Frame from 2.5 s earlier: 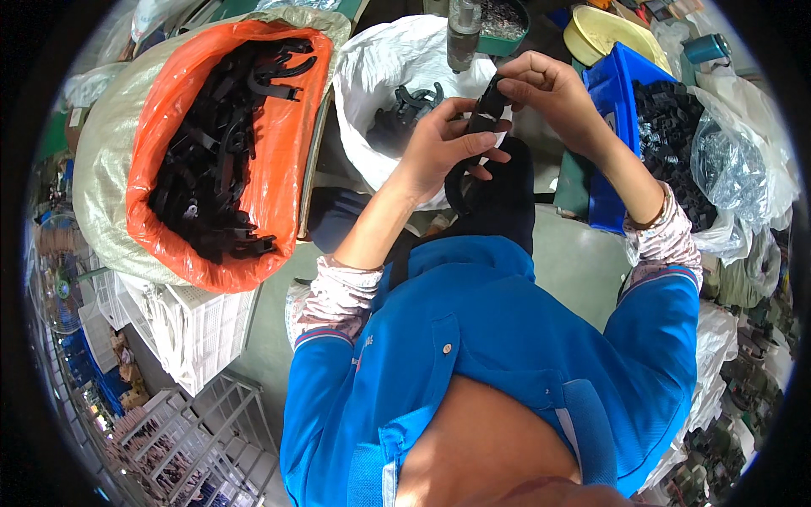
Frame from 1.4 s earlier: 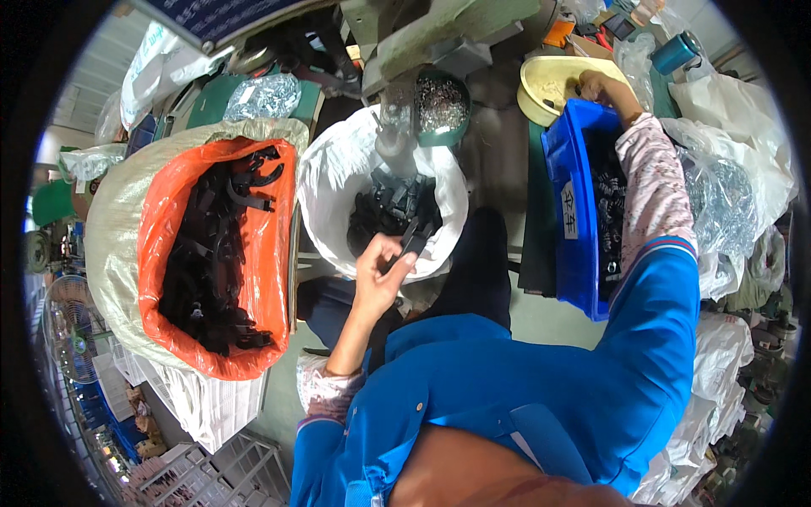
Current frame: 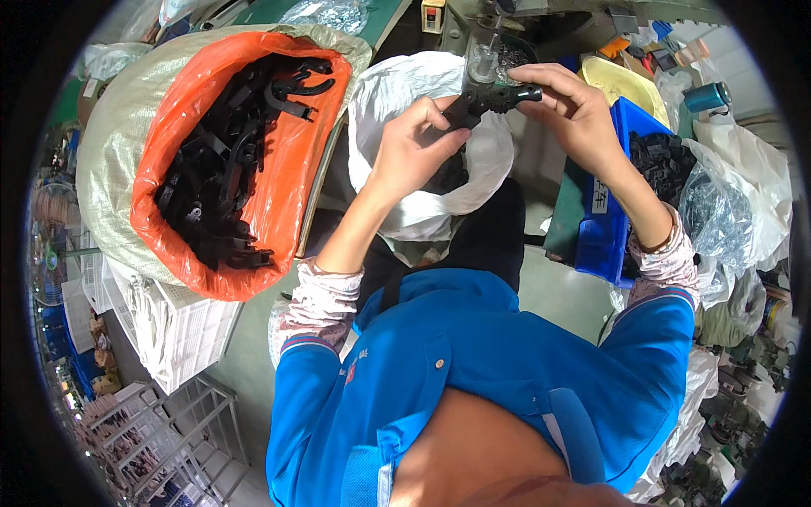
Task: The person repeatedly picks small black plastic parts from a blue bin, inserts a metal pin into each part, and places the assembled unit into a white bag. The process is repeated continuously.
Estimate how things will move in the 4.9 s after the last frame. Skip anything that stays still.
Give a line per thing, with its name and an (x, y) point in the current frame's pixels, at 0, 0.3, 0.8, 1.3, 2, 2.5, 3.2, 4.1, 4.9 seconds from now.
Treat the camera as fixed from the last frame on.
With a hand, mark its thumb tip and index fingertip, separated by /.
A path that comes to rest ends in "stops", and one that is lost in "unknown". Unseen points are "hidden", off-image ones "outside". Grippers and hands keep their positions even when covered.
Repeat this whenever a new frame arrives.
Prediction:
curved black plastic lever: (454, 117) (456, 116) (463, 91) (465, 47) (452, 47) (464, 58) hidden hidden hidden
black plastic hinge arm: (514, 95) (524, 97) (515, 77) (518, 41) (506, 50) (516, 35) hidden hidden hidden
curved black plastic lever: (286, 105) (286, 105) (286, 105) (286, 105) (286, 105) (286, 105) (279, 101) (439, 170) (562, 222)
left hand: (465, 135)/(444, 133) (467, 134)/(446, 130) (464, 103)/(461, 88) (475, 65)/(445, 50) (460, 65)/(441, 50) (467, 77)/(453, 62) (286, 114)/(291, 96) (423, 154)/(442, 134) (590, 209)/(592, 201)
right hand: (528, 105)/(513, 77) (525, 109)/(515, 84) (507, 87)/(504, 64) (511, 49)/(510, 37) (506, 57)/(505, 49) (513, 59)/(516, 47) (521, 43)/(518, 37) (639, 142)/(641, 132) (593, 238)/(598, 226)

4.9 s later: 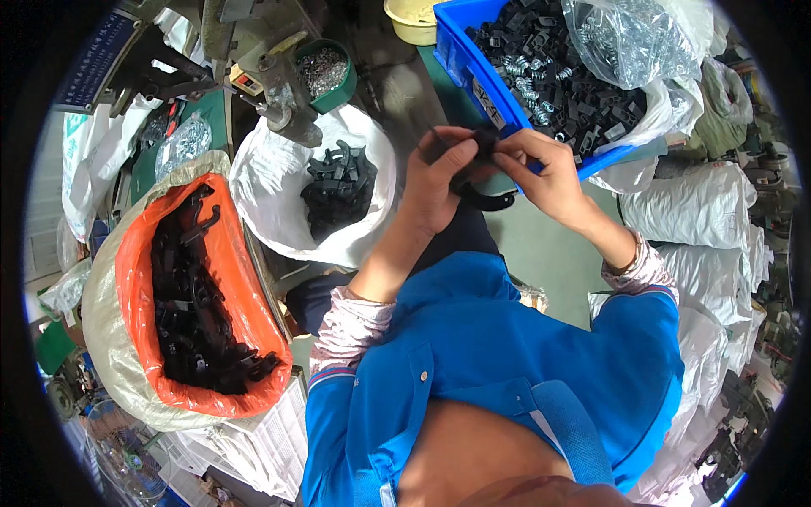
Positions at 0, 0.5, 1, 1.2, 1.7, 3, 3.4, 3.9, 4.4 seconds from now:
curved black plastic lever: (454, 175) (456, 198) (393, 192) (371, 205) (315, 232) (302, 260) (306, 255) (309, 248) (326, 200)
small black plastic cap: (485, 142) (467, 156) (452, 144) (431, 152) (392, 156) (383, 121) (368, 126) (369, 150) (381, 149)
small metal coil spring: hidden hidden (473, 123) (442, 143) (395, 149) (370, 135) (365, 150) hidden hidden
left hand: (471, 142)/(472, 130) (454, 155)/(459, 134) (451, 164)/(443, 135) (442, 168)/(433, 144) (403, 167)/(382, 139) (346, 184)/(349, 167) (376, 194)/(373, 160) (378, 186)/(374, 161) (393, 180)/(374, 172)
right hand: (502, 162)/(498, 148) (560, 108)/(545, 97) (486, 118)/(478, 118) (458, 134)/(455, 136) (392, 137)/(392, 126) (402, 107)/(383, 100) (381, 107)/(367, 105) (373, 139)/(361, 130) (388, 144)/(387, 143)

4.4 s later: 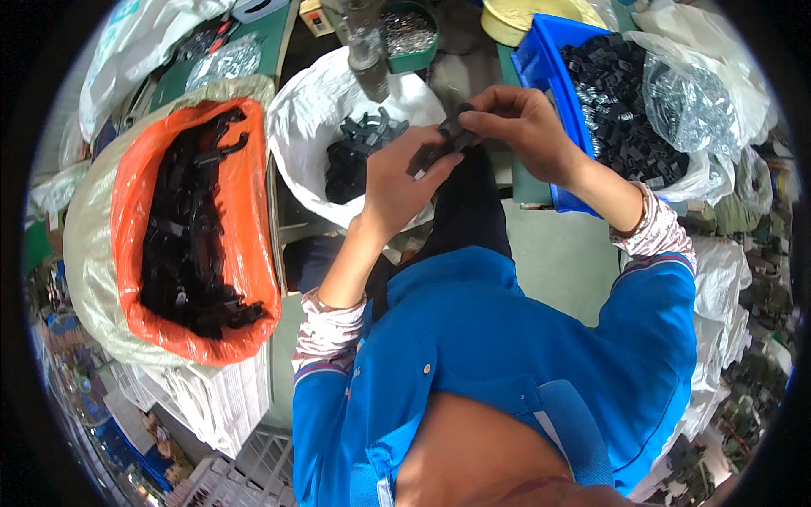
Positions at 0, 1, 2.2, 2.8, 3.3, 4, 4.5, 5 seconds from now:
curved black plastic lever: (433, 151) (416, 171) (374, 188) (395, 127) (359, 157) (358, 142) (358, 123) (337, 68)
small black plastic cap: (456, 124) (436, 144) (375, 163) hidden hidden hidden hidden hidden
black plastic hinge arm: hidden hidden hidden (454, 67) (401, 93) (424, 96) (419, 86) (400, 39)
left hand: (456, 158)/(441, 144) (431, 170)/(421, 168) (378, 181)/(371, 186) (380, 99)/(388, 96) (354, 141)/(347, 141) (374, 150)/(356, 156) (369, 135)/(346, 142) (344, 80)/(330, 77)
right hand: (467, 122)/(463, 121) (538, 17)/(543, 19) (500, 20)/(502, 21) (457, 71)/(455, 70) (395, 113)/(397, 99) (423, 110)/(401, 86) (410, 100)/(392, 81) (388, 49)/(370, 29)

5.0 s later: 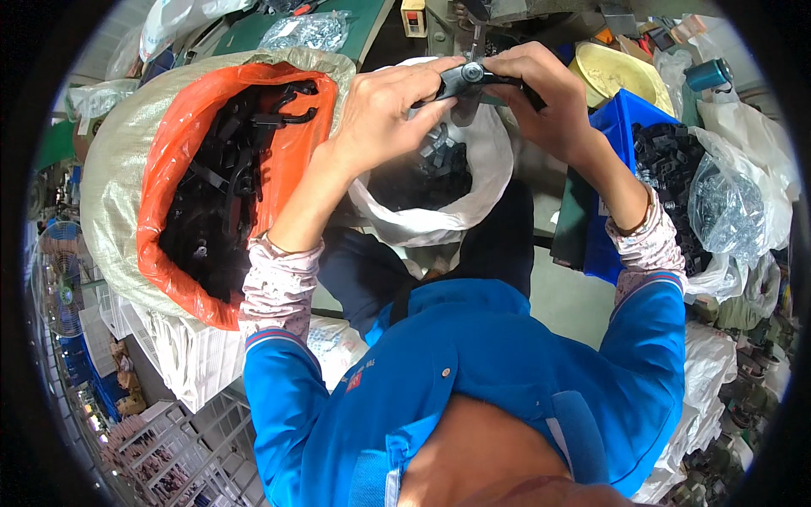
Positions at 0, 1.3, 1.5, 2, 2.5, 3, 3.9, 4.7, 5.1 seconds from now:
curved black plastic lever: (444, 86) (432, 60) (439, 59) (433, 65) (446, 100) hidden hidden hidden hidden
black plastic hinge arm: (511, 82) (492, 51) (493, 53) (486, 54) (480, 75) hidden hidden hidden hidden
curved black plastic lever: hidden hidden hidden hidden hidden (217, 201) (324, 204) (470, 211) (534, 223)
left hand: (445, 101)/(433, 93) (435, 78)/(420, 70) (442, 81)/(425, 71) (435, 86)/(420, 71) (435, 112)/(423, 91) (232, 210)/(212, 188) (339, 220)/(311, 166) (491, 209)/(490, 202) (559, 231)/(561, 218)
right hand: (495, 86)/(489, 63) (492, 47)/(482, 38) (507, 47)/(501, 38) (495, 63)/(497, 50) (508, 52)/(506, 39) (504, 50)/(502, 39) (455, 38)/(455, 35) (647, 241)/(646, 228) (644, 238)/(644, 230)

